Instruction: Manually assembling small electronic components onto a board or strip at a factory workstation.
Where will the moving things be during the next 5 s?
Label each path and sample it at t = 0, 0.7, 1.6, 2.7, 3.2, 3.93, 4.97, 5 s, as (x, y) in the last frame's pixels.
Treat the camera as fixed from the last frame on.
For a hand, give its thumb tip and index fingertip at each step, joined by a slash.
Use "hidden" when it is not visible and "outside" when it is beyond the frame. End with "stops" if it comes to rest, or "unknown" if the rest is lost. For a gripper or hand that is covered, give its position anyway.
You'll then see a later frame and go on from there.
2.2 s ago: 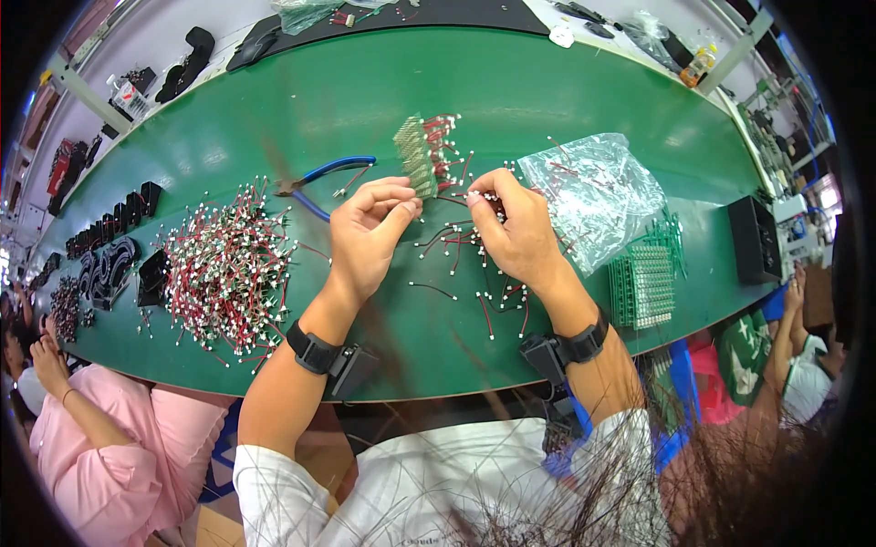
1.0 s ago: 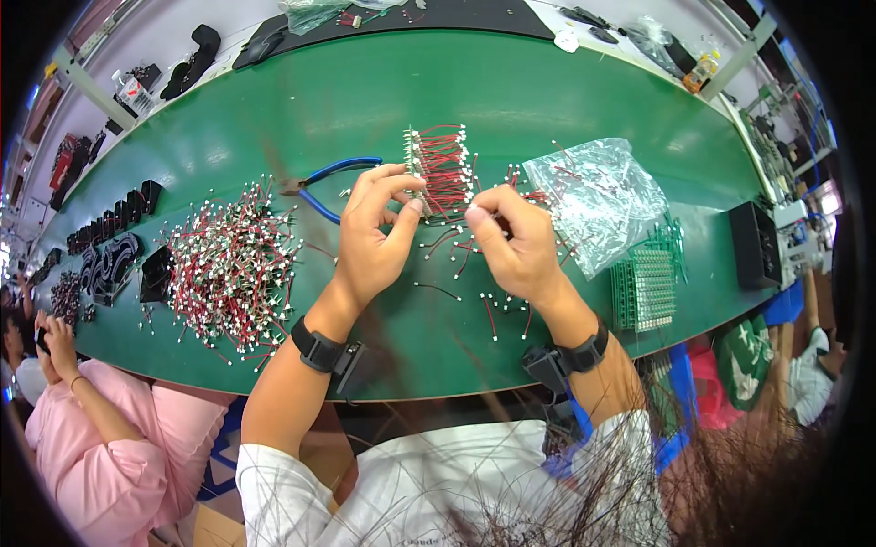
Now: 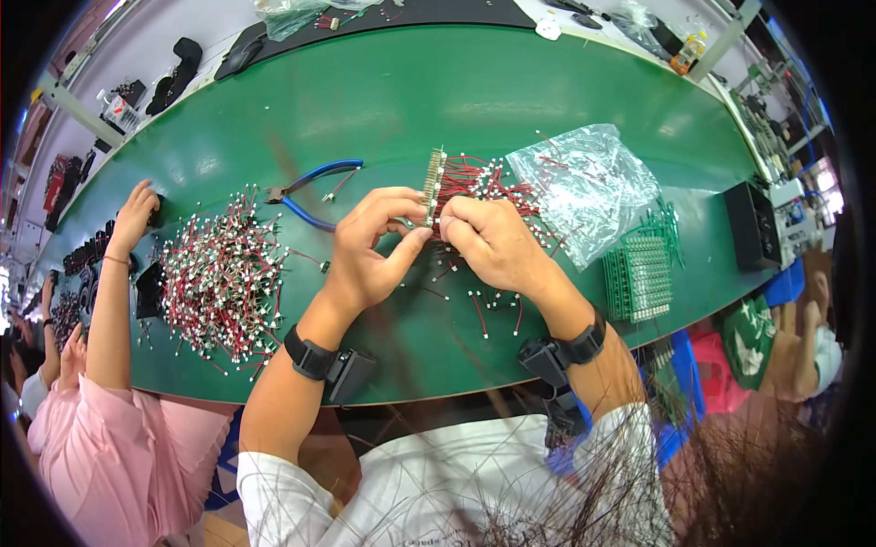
left hand: (423, 233)/(422, 210) (425, 238)/(424, 219) (429, 242)/(427, 225) (431, 241)/(430, 226) (428, 241)/(429, 224) (426, 234)/(422, 214) stops
right hand: (450, 221)/(453, 230) (452, 226)/(456, 245) (456, 228)/(461, 247) (455, 230)/(463, 251) (453, 231)/(460, 253) (446, 231)/(447, 219) stops

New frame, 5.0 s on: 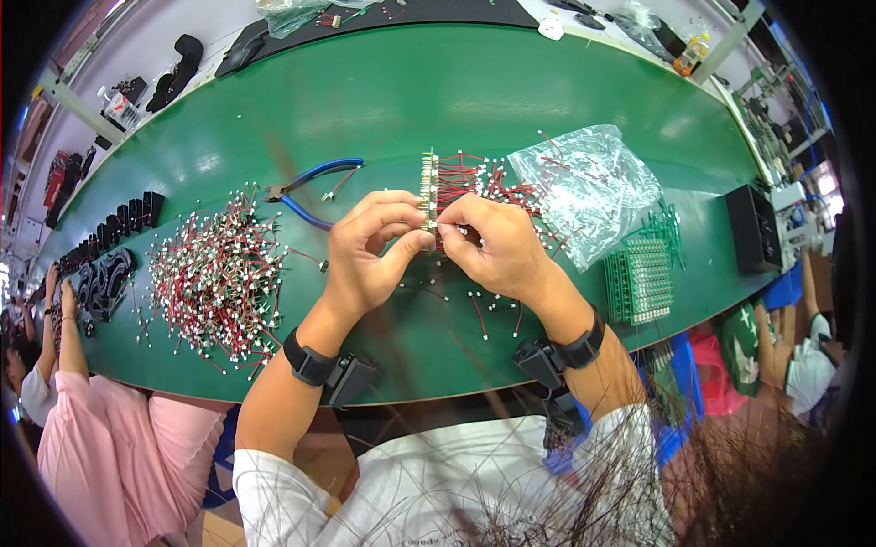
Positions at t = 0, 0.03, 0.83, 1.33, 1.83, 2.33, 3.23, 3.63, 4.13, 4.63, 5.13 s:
green circuit board with many red wires: (437, 189) (437, 189) (419, 184) (387, 171) (433, 192) (452, 201) (702, 404) (610, 426) (556, 427) (582, 459) (582, 459)
left hand: (424, 235)/(422, 215) (424, 236)/(421, 216) (422, 231)/(417, 214) (370, 196)/(354, 181) (372, 205)/(366, 183) (379, 214)/(373, 187) (408, 239)/(427, 222) (396, 240)/(416, 225) (399, 238)/(417, 223) (407, 236)/(419, 233) (411, 234)/(420, 231)
right hand: (447, 229)/(447, 225) (447, 228)/(447, 224) (445, 222)/(446, 215) (465, 208)/(468, 206) (467, 188)/(457, 173) (465, 188)/(454, 165) (702, 408)/(710, 386) (618, 429)/(609, 423) (564, 442)/(552, 442) (581, 400)/(583, 392) (631, 287)/(677, 256)

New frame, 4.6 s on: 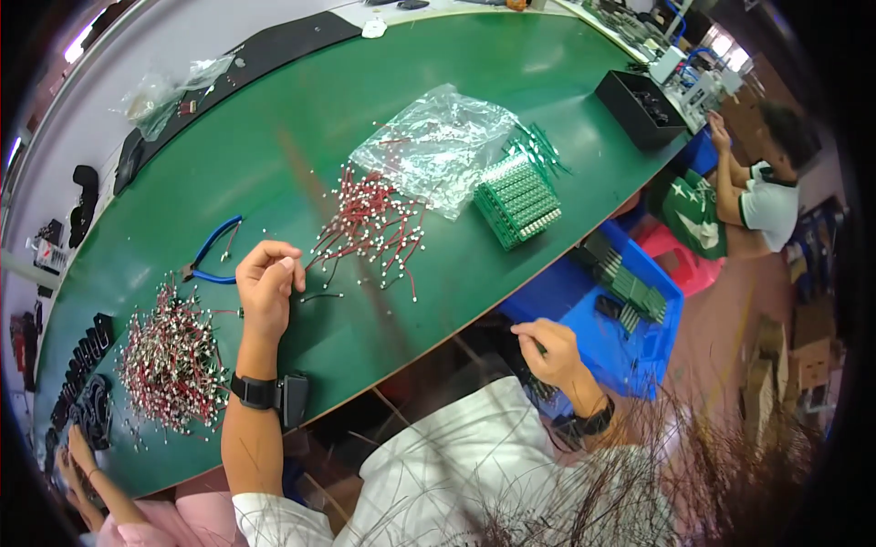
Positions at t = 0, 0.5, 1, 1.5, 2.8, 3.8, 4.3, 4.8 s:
green circuit board with white sockets: (521, 197) (518, 192) (354, 231) (262, 228) (280, 244) (288, 253) (295, 256) (301, 257)
left hand: (286, 260)/(296, 253) (292, 257)/(299, 252) (306, 272)/(289, 219) (259, 230)/(259, 220) (286, 263)/(286, 222) (298, 269)/(290, 214) (318, 273)/(293, 217) (319, 276)/(296, 216)
right hand: (525, 335)/(522, 327) (509, 212)/(543, 164) (371, 256)/(367, 195) (297, 193)/(303, 176) (320, 224)/(318, 216) stops

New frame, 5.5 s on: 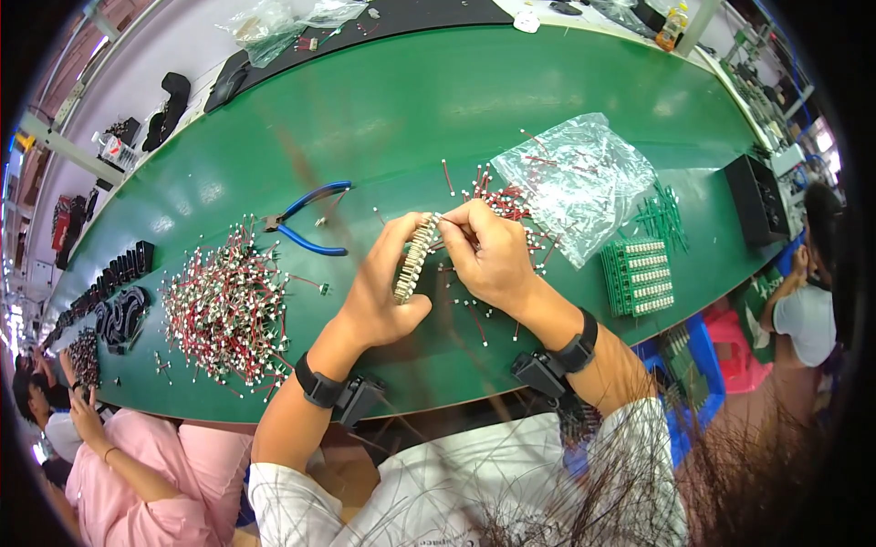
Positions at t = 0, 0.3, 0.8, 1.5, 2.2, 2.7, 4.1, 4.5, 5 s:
green circuit board with white sockets: (416, 257) (413, 253) (379, 234) (411, 252) (417, 252) (414, 249) (353, 222) (374, 231) (402, 244)
short wire with white connectors: (450, 222) (445, 212) (415, 196) hidden hidden hidden (384, 174) (407, 186) (432, 204)
left hand: (409, 290)/(422, 213) (418, 287)/(418, 214) (392, 261)/(377, 194) (406, 278)/(415, 203) (411, 279)/(423, 210) (409, 276)/(416, 205) (368, 246)/(346, 184) (383, 257)/(366, 192) (403, 272)/(400, 199)
right hand: (443, 224)/(451, 222) (444, 215)/(442, 208) (458, 215)/(449, 205) (445, 227)/(444, 224) (443, 228)/(448, 226) (439, 224)/(444, 218) (458, 210)/(456, 207) (452, 216)/(442, 210) (442, 233)/(437, 222)

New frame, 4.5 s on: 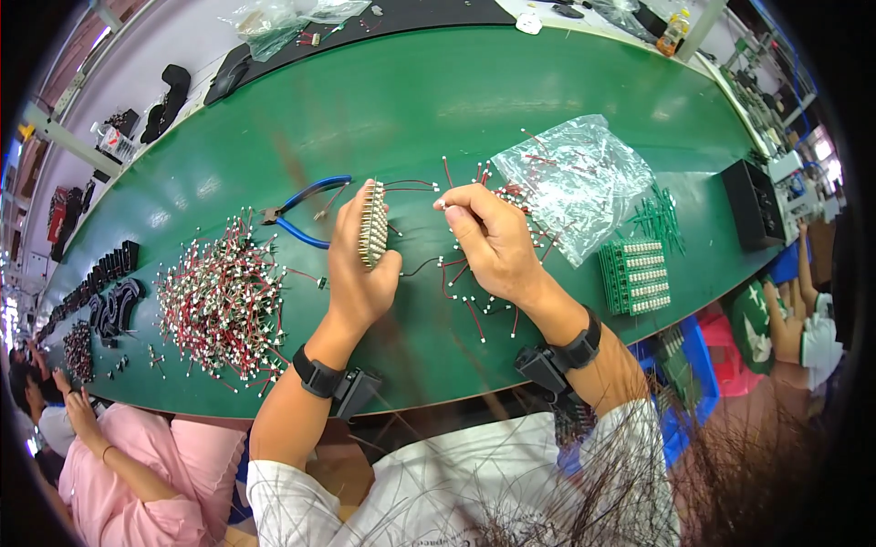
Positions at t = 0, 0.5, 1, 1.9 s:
green circuit board with white sockets: (374, 224) (402, 238) (411, 245) (417, 247)
short wire with white connectors: (408, 181) (433, 199) (447, 205) (451, 201)
left hand: (382, 252)/(367, 185) (402, 266)/(402, 193) (411, 272)/(409, 191) (415, 274)/(416, 194)
right hand: (453, 211)/(444, 205) (443, 227)/(439, 216) stops

